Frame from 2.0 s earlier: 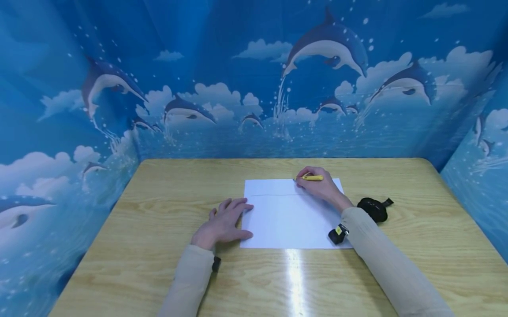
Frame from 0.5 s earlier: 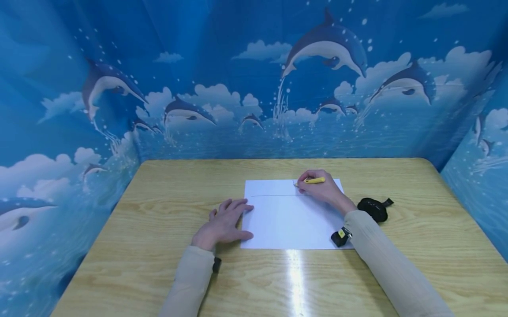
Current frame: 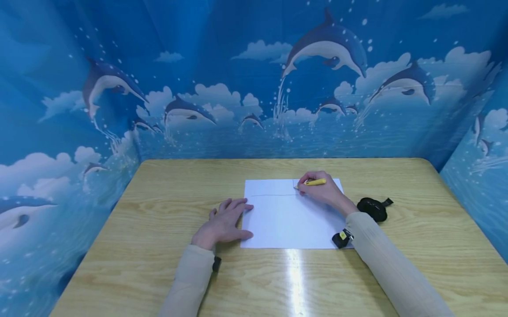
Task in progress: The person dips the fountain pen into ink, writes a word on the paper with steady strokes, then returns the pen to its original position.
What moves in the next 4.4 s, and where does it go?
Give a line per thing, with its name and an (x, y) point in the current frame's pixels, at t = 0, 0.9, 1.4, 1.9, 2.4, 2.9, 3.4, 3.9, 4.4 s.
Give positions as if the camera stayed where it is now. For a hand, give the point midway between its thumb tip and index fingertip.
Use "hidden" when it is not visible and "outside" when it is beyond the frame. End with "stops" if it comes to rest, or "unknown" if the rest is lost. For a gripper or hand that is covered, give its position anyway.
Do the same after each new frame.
yellow fountain pen: (311, 183) (312, 186) (312, 188) (311, 190) (311, 192) (309, 194) (309, 196) (307, 198) (306, 200)
right hand: (297, 185) (298, 190) (298, 192) (297, 195) (295, 197) (295, 200) (294, 202) (293, 205) (291, 207)

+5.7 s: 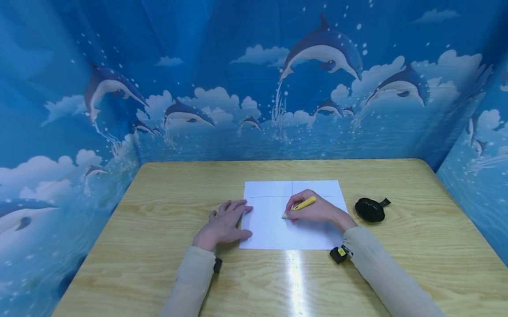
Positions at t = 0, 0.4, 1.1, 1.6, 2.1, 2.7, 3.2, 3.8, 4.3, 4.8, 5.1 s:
yellow fountain pen: (300, 207) (298, 209) (295, 213) (293, 216) (290, 219) (288, 221) (286, 223) (285, 224) (301, 210) (313, 195) (311, 193)
right hand: (286, 216) (284, 219) (281, 223) (279, 226) (276, 230) (274, 232) (272, 234) (271, 235) (286, 218) (298, 198) (297, 195)

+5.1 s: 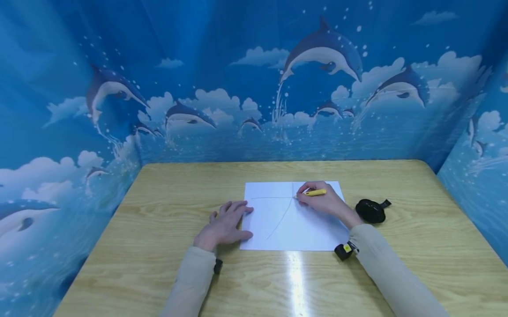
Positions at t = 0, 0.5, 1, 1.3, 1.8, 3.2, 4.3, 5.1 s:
yellow fountain pen: (311, 194) (311, 194) (311, 193) (311, 194) (313, 197) (318, 204) (322, 209) (324, 212)
right hand: (297, 196) (297, 196) (297, 196) (298, 197) (298, 200) (303, 208) (306, 215) (308, 219)

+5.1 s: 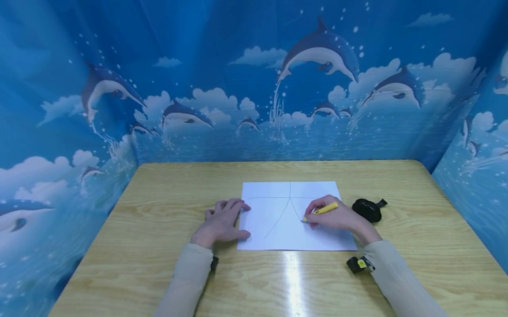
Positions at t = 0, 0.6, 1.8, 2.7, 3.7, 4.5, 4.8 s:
yellow fountain pen: (321, 211) (324, 215) (329, 221) (334, 224) (349, 212) stops
right hand: (305, 219) (309, 223) (314, 230) (318, 233) (327, 212) (331, 209) (332, 209)

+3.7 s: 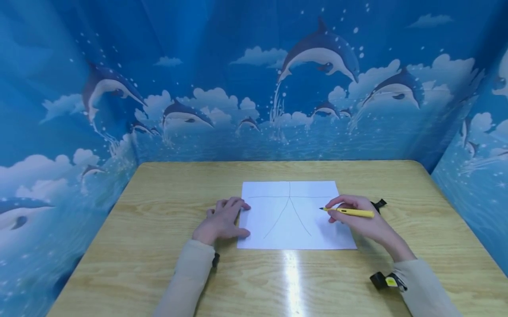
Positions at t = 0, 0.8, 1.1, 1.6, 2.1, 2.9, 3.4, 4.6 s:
yellow fountain pen: (348, 211) (348, 212) (348, 213) (353, 212) (352, 208) (343, 205) (345, 203) (385, 209)
right hand: (327, 211) (331, 209) (331, 209) (339, 207) (338, 205) (340, 202) (346, 205) (388, 211)

